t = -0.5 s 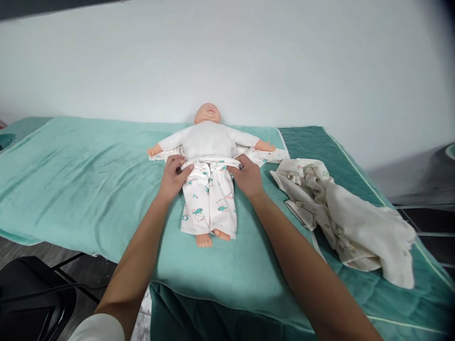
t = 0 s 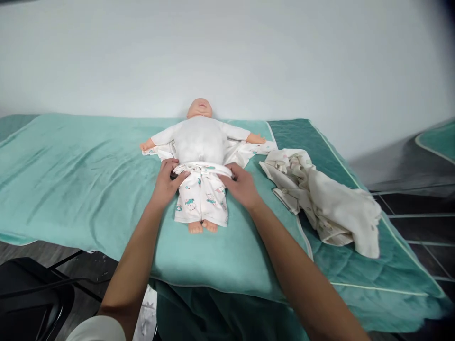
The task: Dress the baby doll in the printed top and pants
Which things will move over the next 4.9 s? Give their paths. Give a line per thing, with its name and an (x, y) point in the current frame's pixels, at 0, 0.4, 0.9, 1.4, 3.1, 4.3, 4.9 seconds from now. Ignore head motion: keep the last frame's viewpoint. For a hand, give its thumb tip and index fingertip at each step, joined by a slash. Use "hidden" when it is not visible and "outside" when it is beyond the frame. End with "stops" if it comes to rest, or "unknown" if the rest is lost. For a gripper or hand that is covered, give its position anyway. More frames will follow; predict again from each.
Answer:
baby doll with white cloth body: (200, 142) (200, 142) (200, 142) (200, 142) (200, 142) (200, 143) (127, 142)
white pants with teal print: (202, 194) (202, 195) (200, 202) (200, 209) (158, 201) stops
left hand: (188, 173)/(182, 173) (186, 178)/(182, 178) (189, 197)/(181, 189) (183, 221)/(177, 221) (163, 201)/(164, 189) (185, 141)/(193, 146) (104, 143)/(112, 157)
right hand: (219, 177)/(222, 178) (211, 184)/(219, 179) (212, 204)/(218, 200) (205, 231)/(214, 213) (103, 103)/(132, 130) (194, 116)/(205, 120) (131, 120)/(143, 122)

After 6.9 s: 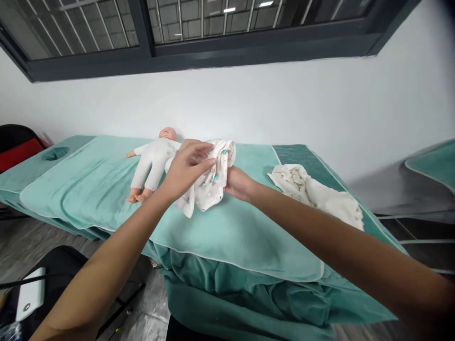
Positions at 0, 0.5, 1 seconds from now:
white pants with teal print: (206, 185) (150, 231) (47, 293)
left hand: (215, 162)/(211, 144) (146, 213)/(138, 198) (35, 287)/(6, 295)
right hand: (206, 168)/(199, 164) (184, 210)/(176, 206) (214, 197)/(209, 198)

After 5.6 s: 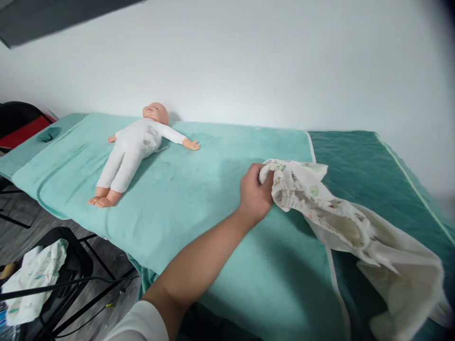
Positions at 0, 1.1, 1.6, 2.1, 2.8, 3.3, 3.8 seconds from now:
cream top with pale green print: (387, 260) hidden hidden (356, 241) (351, 238) (276, 211) hidden
cream pants with pale green print: (302, 189) hidden hidden (250, 147) (286, 155) (450, 140) (305, 180)

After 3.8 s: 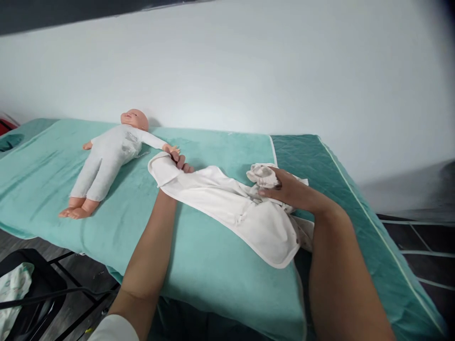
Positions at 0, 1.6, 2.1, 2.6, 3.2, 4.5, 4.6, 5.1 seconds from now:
cream top with pale green print: hidden (234, 207) (237, 211) (235, 211) (216, 201) (210, 201) (207, 201) (215, 183)
cream pants with pale green print: (269, 177) (340, 216) stops
right hand: (258, 189)/(255, 172) (318, 189)/(330, 161) unknown

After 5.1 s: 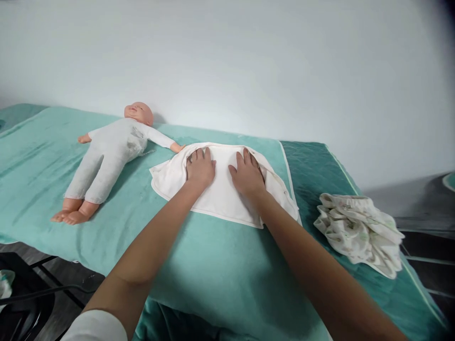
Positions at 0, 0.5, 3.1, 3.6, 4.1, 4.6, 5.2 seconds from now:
baby doll with white cloth body: (118, 142) (118, 142) (238, 170) (234, 180) (232, 180) (229, 182) (228, 182)
cream top with pale green print: (223, 186) (220, 182) (181, 179) (172, 179) (195, 189) (190, 185) (190, 184)
left hand: (213, 161)/(207, 149) (211, 176)/(202, 164) (212, 169)/(218, 177) (203, 166)/(204, 167) (193, 163)/(193, 160) (173, 158)/(174, 157) (172, 154)/(171, 158)
right hand: (232, 166)/(237, 154) (227, 184)/(231, 171) (253, 138)/(265, 130) (205, 152)/(204, 146) (201, 153)/(202, 147) (195, 152)/(201, 152) (197, 152)/(206, 153)

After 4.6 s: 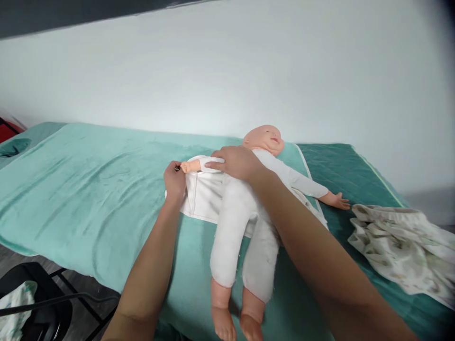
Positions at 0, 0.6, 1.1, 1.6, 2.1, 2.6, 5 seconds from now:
baby doll with white cloth body: (245, 194) (243, 194) (243, 195) (251, 184) (253, 181) (246, 177) (246, 191)
cream top with pale green print: (203, 197) (202, 196) (205, 199) (204, 195) (205, 195) (201, 190) (217, 185)
left hand: (184, 169)/(185, 169) (183, 165)/(182, 170) (203, 169)/(206, 171) (194, 167)/(192, 165) (198, 168)/(196, 172) (208, 161)/(209, 168) (203, 211)/(202, 206)
right hand: (207, 163)/(212, 162) (209, 163)/(217, 162) (211, 162)/(213, 158) (286, 173)/(284, 169) (286, 175)/(288, 176) (292, 170)/(286, 164) (273, 178)/(257, 183)

